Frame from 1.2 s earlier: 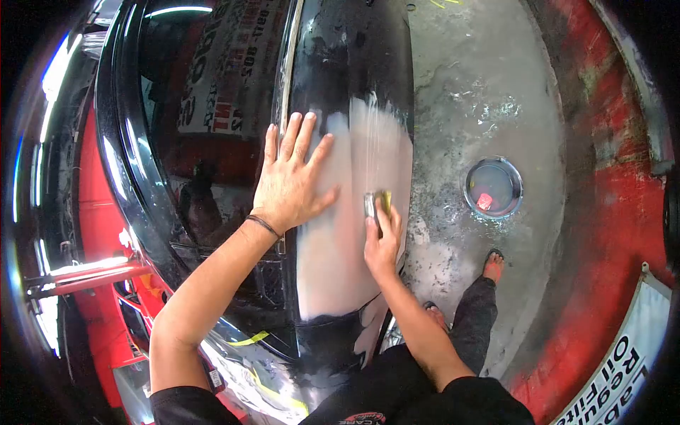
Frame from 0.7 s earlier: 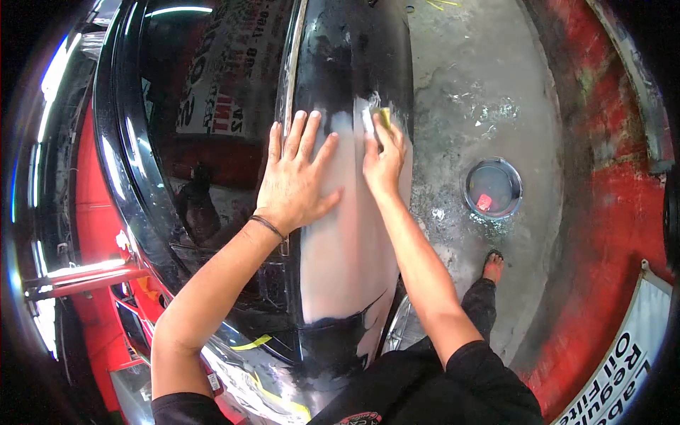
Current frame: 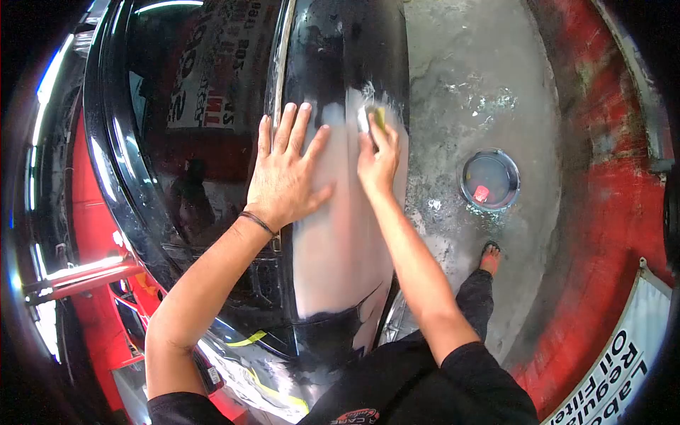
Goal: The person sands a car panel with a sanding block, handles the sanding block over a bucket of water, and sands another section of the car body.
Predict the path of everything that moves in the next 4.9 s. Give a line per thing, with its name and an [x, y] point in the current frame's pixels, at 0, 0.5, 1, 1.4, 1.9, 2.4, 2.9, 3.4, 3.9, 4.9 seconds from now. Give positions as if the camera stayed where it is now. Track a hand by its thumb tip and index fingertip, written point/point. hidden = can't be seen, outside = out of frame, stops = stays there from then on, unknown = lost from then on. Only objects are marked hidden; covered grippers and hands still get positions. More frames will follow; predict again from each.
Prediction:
sanding block with yellow sandpaper: [372, 119] [384, 110] [386, 189] [369, 248] [377, 205] [378, 170] [397, 160] [402, 174] [400, 204] [399, 242]
left hand: [327, 180]/[325, 127] [327, 180]/[326, 127] [327, 176]/[327, 127] [329, 175]/[331, 128] [330, 177]/[330, 126] [329, 178]/[329, 123] [331, 177]/[330, 124] [332, 176]/[335, 126] [331, 176]/[336, 129] [329, 174]/[339, 130]
right hand: [367, 130]/[374, 111] [373, 126]/[381, 108] [382, 202]/[388, 184] [370, 258]/[375, 239] [376, 211]/[383, 191] [379, 177]/[385, 155] [392, 173]/[398, 158] [396, 188]/[401, 178] [397, 215]/[400, 209] [395, 248]/[397, 246]

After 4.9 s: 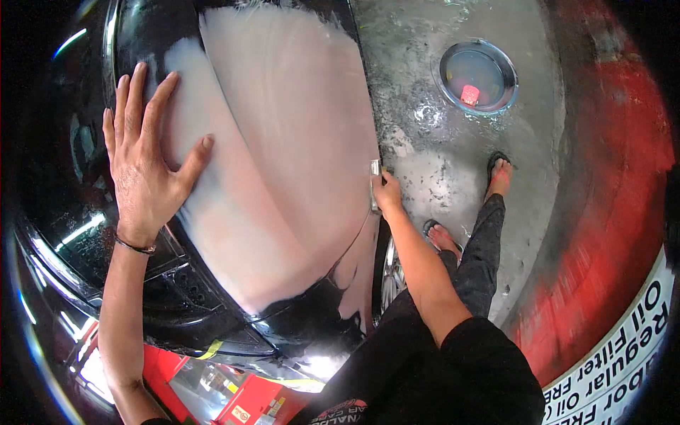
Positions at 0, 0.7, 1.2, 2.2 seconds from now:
sanding block with yellow sandpaper: [376, 172] [364, 209] [351, 159] [324, 30]
right hand: [372, 181]/[375, 177] [355, 222]/[364, 205] [343, 176]/[352, 153] [317, 48]/[324, 37]

